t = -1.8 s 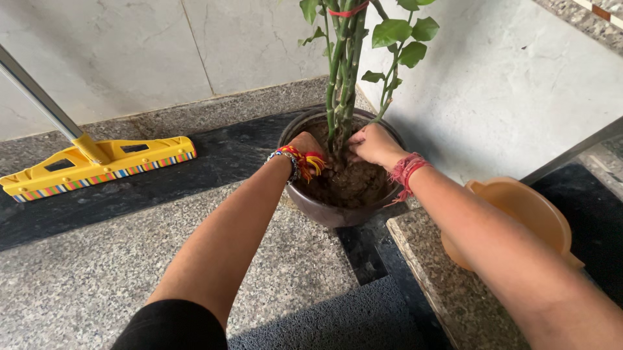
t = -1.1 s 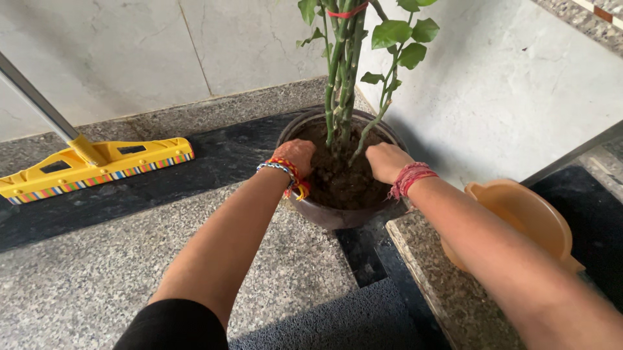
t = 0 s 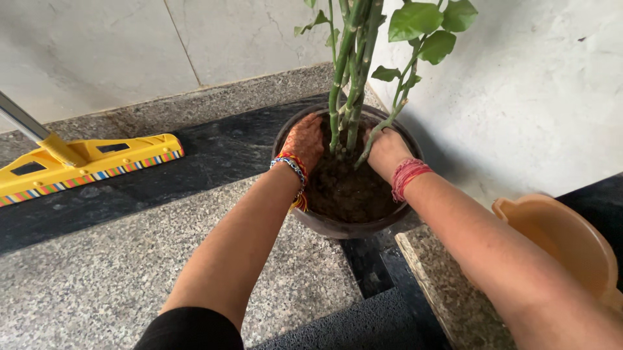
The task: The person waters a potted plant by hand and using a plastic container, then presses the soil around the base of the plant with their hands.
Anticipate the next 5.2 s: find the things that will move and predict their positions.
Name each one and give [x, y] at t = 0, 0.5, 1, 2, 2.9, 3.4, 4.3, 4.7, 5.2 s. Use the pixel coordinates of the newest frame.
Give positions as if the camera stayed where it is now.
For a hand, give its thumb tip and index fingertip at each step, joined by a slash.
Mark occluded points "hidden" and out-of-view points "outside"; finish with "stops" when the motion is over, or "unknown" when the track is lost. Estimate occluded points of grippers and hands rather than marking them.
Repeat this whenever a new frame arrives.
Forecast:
left hand: [315, 151]/[319, 134] [313, 163]/[308, 159] [316, 176]/[312, 166] [329, 163]/[329, 163] [328, 156]/[316, 147] [318, 189]/[316, 181] [313, 206]/[317, 189] [315, 199]/[321, 185] [311, 195]/[319, 184]
right hand: [380, 151]/[370, 131] [386, 167]/[387, 165] [390, 187]/[390, 183] [363, 151]/[360, 147] [367, 158]/[363, 153] [367, 185]/[349, 168] [373, 196]/[349, 179] [369, 195]/[349, 182] [356, 199]/[339, 181]

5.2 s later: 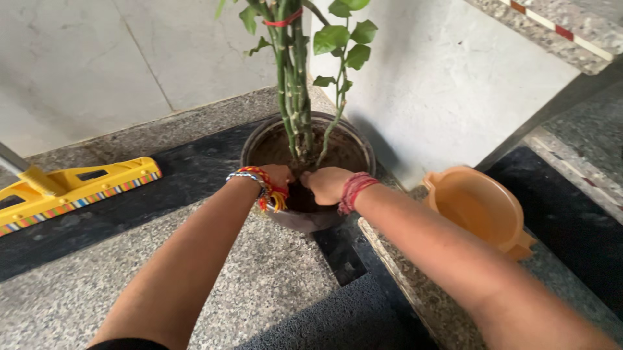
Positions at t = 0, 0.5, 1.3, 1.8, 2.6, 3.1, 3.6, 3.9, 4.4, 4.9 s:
left hand: [283, 195]/[290, 185] [270, 193]/[276, 188] [280, 181]/[289, 175] [283, 200]/[284, 183] [286, 205]/[292, 195] [288, 203]/[292, 188] [280, 202]/[288, 188] [271, 194]/[280, 179] [276, 198]/[281, 185] [279, 206]/[277, 193]
right hand: [321, 191]/[305, 178] [320, 188]/[306, 183] [317, 177]/[317, 176] [315, 179]/[315, 178] [318, 204]/[316, 199] [317, 196]/[318, 193] [322, 195]/[319, 192] [339, 190]/[335, 185] [334, 190]/[332, 188] [299, 204]/[300, 199]

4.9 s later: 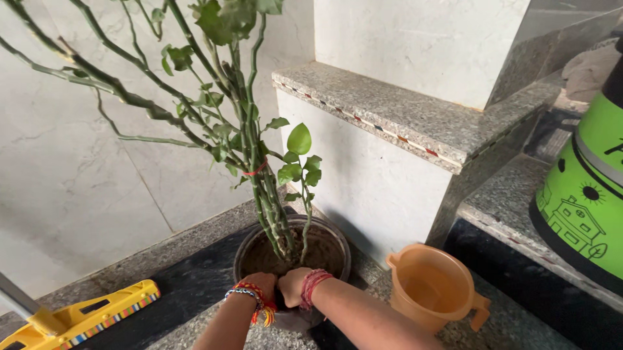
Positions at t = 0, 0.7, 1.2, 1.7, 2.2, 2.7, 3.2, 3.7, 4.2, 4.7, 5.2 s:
left hand: [274, 305]/[271, 292] [288, 310]/[292, 290] [280, 296]/[287, 281] [278, 302]/[280, 291] [274, 290]/[275, 280] [278, 279]/[275, 269] [278, 263]/[286, 249] [276, 270]/[282, 260] [280, 263]/[284, 253] [284, 257]/[287, 251] [282, 258]/[286, 248]
right hand: [291, 300]/[292, 295] [323, 288]/[319, 282] [326, 279]/[319, 276] [330, 279]/[317, 266] [329, 269]/[324, 264] [328, 261]/[322, 261] [315, 247]/[296, 238] [324, 256]/[304, 244] [318, 251]/[304, 242] [319, 248]/[308, 243] [320, 247]/[306, 237]

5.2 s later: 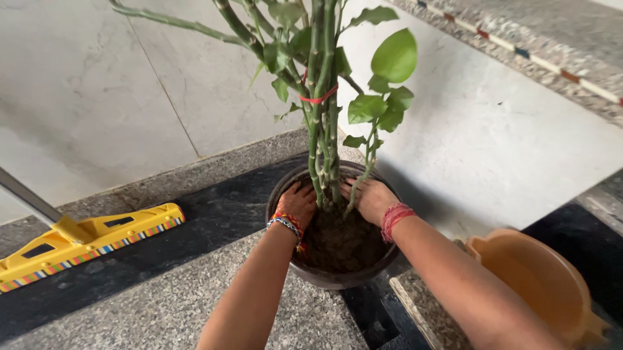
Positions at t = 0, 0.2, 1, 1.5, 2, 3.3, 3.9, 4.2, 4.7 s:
left hand: [314, 208]/[319, 196] [317, 206]/[322, 193] [318, 206]/[326, 193] [312, 204]/[319, 191] [306, 205]/[303, 196] [328, 213]/[313, 183] [332, 242]/[311, 217] [335, 227]/[309, 201] [326, 234]/[309, 209]
right hand: [360, 203]/[344, 188] [355, 198]/[342, 186] [348, 196]/[336, 188] [352, 195]/[355, 193] [365, 197]/[362, 199] [367, 209]/[342, 193] [386, 225]/[360, 207] [382, 222]/[356, 203] [367, 196]/[336, 186]

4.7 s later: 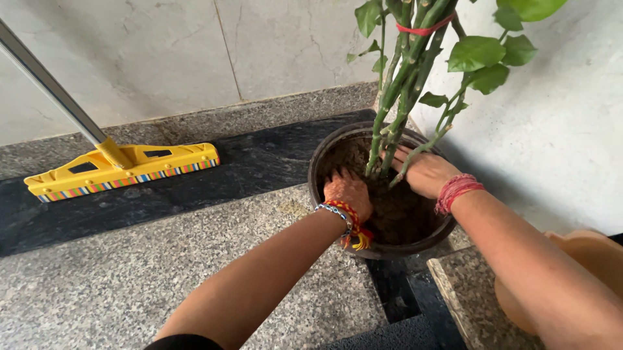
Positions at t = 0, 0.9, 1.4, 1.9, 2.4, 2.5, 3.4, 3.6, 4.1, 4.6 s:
left hand: [365, 201]/[351, 173] [356, 216]/[358, 201] [359, 193]/[358, 191] [342, 191]/[339, 184] [344, 174]/[342, 165] [337, 164]/[338, 159] [334, 205]/[331, 193] [328, 176]/[329, 168] [337, 171]/[337, 169] [332, 178]/[333, 178]
right hand: [417, 170]/[385, 154] [428, 196]/[422, 196] [408, 222]/[403, 202] [371, 191]/[364, 179] [371, 194]/[363, 187] [374, 195]/[362, 188] [391, 203]/[380, 197] [399, 199]/[385, 195] [426, 198]/[407, 191] [417, 202]/[402, 194]

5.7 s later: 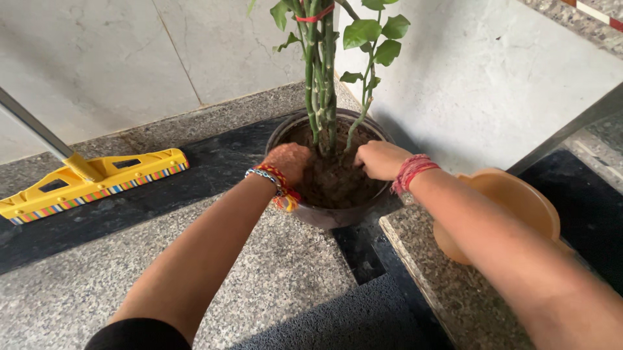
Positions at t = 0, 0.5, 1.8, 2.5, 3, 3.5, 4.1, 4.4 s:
left hand: [299, 167]/[300, 165] [316, 198]/[316, 187] [323, 188]/[325, 176] [339, 201]/[332, 194] [345, 205]/[341, 189] [352, 193]/[341, 163] [321, 187]/[323, 175] [317, 191]/[314, 189]
right hand: [369, 169]/[358, 164] [364, 181]/[346, 176] [346, 182]/[338, 173] [349, 199]/[336, 184] [355, 198]/[342, 192] [364, 188]/[355, 176] [356, 188]/[337, 173] [349, 193]/[326, 174]

